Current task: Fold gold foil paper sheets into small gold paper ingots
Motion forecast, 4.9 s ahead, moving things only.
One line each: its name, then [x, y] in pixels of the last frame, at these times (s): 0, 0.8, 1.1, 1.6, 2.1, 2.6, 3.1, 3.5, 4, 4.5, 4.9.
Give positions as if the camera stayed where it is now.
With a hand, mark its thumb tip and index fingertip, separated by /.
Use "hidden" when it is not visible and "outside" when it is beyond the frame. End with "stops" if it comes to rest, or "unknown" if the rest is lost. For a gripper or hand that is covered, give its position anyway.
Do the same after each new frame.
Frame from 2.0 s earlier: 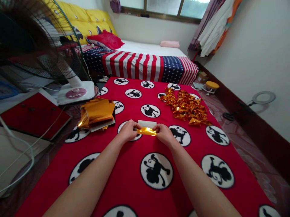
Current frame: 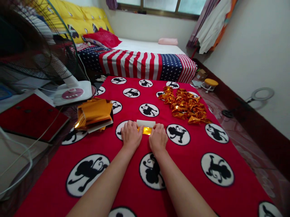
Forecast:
left hand: [141, 126]/[137, 127] [143, 126]/[137, 125] [143, 126]/[137, 125] [137, 125]/[136, 125] [143, 125]/[137, 125] [142, 126]/[137, 125] [136, 125]/[136, 125] [139, 124]/[136, 125] [142, 126]/[137, 125] [130, 125]/[133, 124] [140, 125]/[135, 124]
right hand: [155, 129]/[154, 128] [147, 127]/[154, 126] [149, 127]/[154, 126] [157, 128]/[155, 127] [149, 126]/[155, 126] [150, 127]/[154, 126] [157, 128]/[155, 126] [154, 126]/[156, 126] [149, 127]/[155, 126] [162, 127]/[160, 125] [154, 125]/[160, 122]

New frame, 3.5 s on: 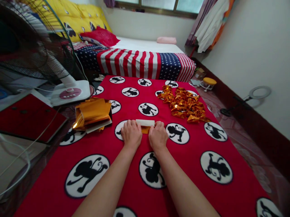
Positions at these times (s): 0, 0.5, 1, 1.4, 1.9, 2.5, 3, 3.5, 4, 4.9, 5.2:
gold foil sheet with white backing: [145, 126] [145, 126] [145, 127] [145, 126] [149, 126] [145, 121] [146, 120] [144, 122] [142, 125] [139, 127] [144, 130]
left hand: [138, 124]/[136, 125] [142, 126]/[136, 125] [129, 125]/[132, 123] [139, 124]/[135, 123] [138, 130]/[140, 126] [146, 129]/[138, 119] [139, 125]/[138, 120] [142, 128]/[140, 125] [145, 131]/[143, 128] [143, 130]/[141, 127] [139, 126]/[139, 126]
right hand: [153, 126]/[155, 126] [148, 126]/[154, 125] [161, 126]/[159, 124] [153, 124]/[159, 121] [158, 124]/[160, 121] [151, 128]/[155, 124] [151, 127]/[156, 123] [151, 128]/[153, 124] [151, 128]/[152, 129] [144, 133]/[147, 126] [148, 136]/[146, 127]

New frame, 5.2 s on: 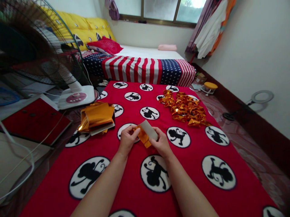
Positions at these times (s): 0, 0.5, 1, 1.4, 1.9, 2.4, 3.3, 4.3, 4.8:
gold foil sheet with white backing: [146, 133] [142, 136] [142, 137] [141, 136] stops
left hand: [141, 129]/[141, 129] [133, 132]/[132, 131] [136, 142]/[141, 139] [139, 147]/[143, 146] [141, 148]/[144, 146] [141, 143]/[142, 144] [139, 141]/[140, 145] stops
right hand: [149, 139]/[148, 130] [154, 143]/[150, 138] [152, 146]/[147, 144] [150, 145]/[147, 146] [150, 145]/[147, 146] [151, 146]/[147, 147] [148, 144]/[148, 146] stops

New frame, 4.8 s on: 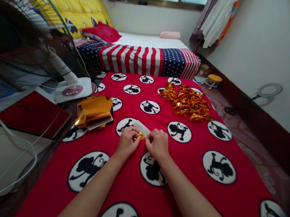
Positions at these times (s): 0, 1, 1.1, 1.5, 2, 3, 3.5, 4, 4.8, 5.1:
gold foil sheet with white backing: [141, 130] [141, 130] [140, 130] [141, 130] [141, 130] [146, 124] [145, 124] [145, 125] [146, 124] [150, 127]
left hand: [139, 136]/[138, 139] [141, 136]/[142, 136] [140, 136]/[142, 137] [138, 136]/[142, 136] [141, 134]/[140, 137] [145, 128]/[143, 128] [148, 133]/[145, 131] [145, 133]/[145, 131] [145, 133]/[145, 131] [145, 134]/[145, 135]
right hand: [148, 138]/[148, 141] [146, 137]/[149, 138] [146, 137]/[149, 138] [148, 138]/[149, 139] [149, 136]/[151, 133] [153, 129]/[154, 128] [155, 130]/[150, 129] [156, 132]/[150, 130] [151, 132]/[148, 135] [151, 138]/[147, 139]

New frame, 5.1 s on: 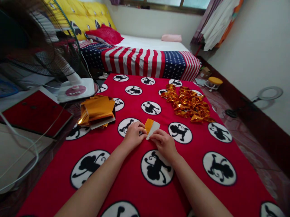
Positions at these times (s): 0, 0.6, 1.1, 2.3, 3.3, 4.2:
right hand: [152, 138]/[149, 139] [153, 134]/[151, 132] [152, 134]/[152, 131] [153, 133]/[152, 132] [153, 133]/[152, 132] [153, 131]/[156, 129]

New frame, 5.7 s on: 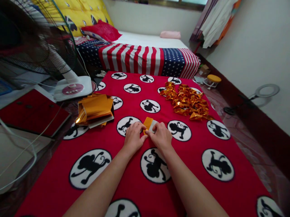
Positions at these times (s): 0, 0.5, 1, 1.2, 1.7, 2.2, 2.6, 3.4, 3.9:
gold foil sheet with white backing: [150, 125] [149, 125] [150, 125] [149, 125] [149, 125] [151, 127] [153, 132] [149, 136] [145, 135]
left hand: [147, 134]/[146, 130] [145, 134]/[145, 131] [145, 134]/[145, 131] [145, 133]/[146, 132] [148, 134]/[146, 132] [147, 135]/[147, 133] [144, 131]/[145, 131] [141, 128]/[140, 128] [141, 125]/[144, 129]
right hand: [147, 130]/[154, 130] [148, 129]/[154, 130] [148, 129]/[154, 131] [148, 129]/[154, 130] [153, 125]/[157, 127] [154, 121]/[154, 119] [161, 131]/[161, 127] [157, 135]/[158, 140] [153, 139]/[155, 146]

